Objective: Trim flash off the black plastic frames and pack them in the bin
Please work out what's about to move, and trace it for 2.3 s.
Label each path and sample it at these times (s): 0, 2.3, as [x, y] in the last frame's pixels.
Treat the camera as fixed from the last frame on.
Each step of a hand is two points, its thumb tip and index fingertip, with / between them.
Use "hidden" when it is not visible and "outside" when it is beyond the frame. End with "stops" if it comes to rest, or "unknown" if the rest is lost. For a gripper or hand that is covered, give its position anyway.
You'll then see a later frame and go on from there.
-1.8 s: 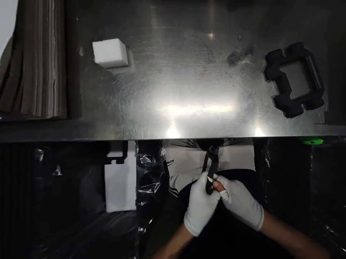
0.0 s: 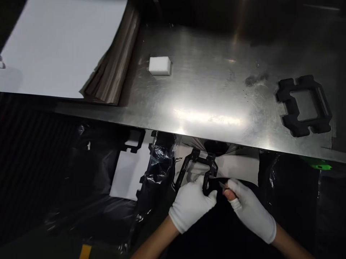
metal trimming knife: [224, 186] [250, 150]
right hand: [226, 187]/[226, 197] [256, 156]/[246, 160]

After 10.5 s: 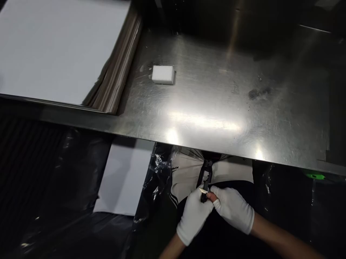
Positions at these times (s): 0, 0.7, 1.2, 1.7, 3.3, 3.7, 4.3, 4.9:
black plastic frame: [205, 180] [206, 179] [199, 185] [198, 185] [199, 186] [181, 160] [246, 122] [255, 122]
metal trimming knife: [207, 193] [209, 190] [222, 201] [217, 201] [226, 201] [292, 144] [233, 140] [238, 134]
left hand: [211, 200]/[210, 200] [213, 197]/[213, 198] [210, 200]/[208, 194] [211, 200]/[207, 201] [208, 197]/[205, 205] [178, 167]/[190, 196] [243, 111]/[249, 132] [253, 113]/[257, 135]
right hand: [207, 192]/[209, 200] [209, 190]/[210, 198] [223, 201]/[228, 212] [217, 202]/[224, 211] [226, 204]/[229, 212] [290, 153]/[277, 153] [238, 140]/[234, 136] [248, 133]/[240, 133]

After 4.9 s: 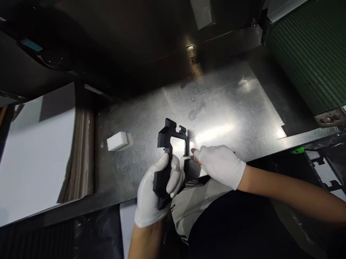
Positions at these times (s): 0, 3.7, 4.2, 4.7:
black plastic frame: hidden outside outside [215, 139]
metal trimming knife: [192, 158] hidden [215, 132] hidden
right hand: [197, 155]/[199, 154] outside outside [301, 23]/[251, 17]

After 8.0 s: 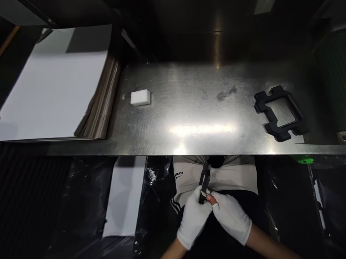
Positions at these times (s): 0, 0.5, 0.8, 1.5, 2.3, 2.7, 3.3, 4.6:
black plastic frame: [204, 183] [202, 184] [199, 187] [190, 187] [191, 190] [190, 191] [162, 192] [183, 144]
metal trimming knife: hidden [211, 202] [217, 177] [214, 197] [210, 204] [209, 203] [248, 181] [232, 130]
left hand: [211, 201]/[210, 198] [209, 205]/[212, 194] [191, 190]/[191, 192] [208, 201]/[201, 194] [207, 203]/[199, 199] [206, 202]/[196, 200] [157, 192]/[165, 224] [175, 132]/[169, 159]

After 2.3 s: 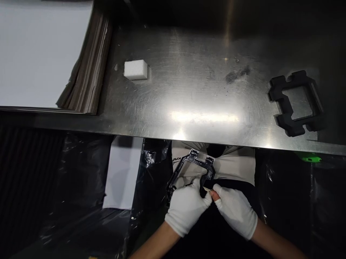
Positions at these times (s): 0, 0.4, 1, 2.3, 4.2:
black plastic frame: [191, 175] [190, 176] [160, 180] [192, 128] [143, 143]
metal trimming knife: [209, 191] [208, 189] [253, 173] [240, 118] [251, 117]
left hand: [207, 190]/[198, 185] [206, 188]/[196, 185] [156, 179]/[165, 211] [181, 111]/[171, 143] [146, 145]/[144, 149]
right hand: [211, 191]/[214, 199] [211, 191]/[213, 197] [253, 176]/[246, 179] [232, 117]/[228, 107] [297, 128]/[301, 118]

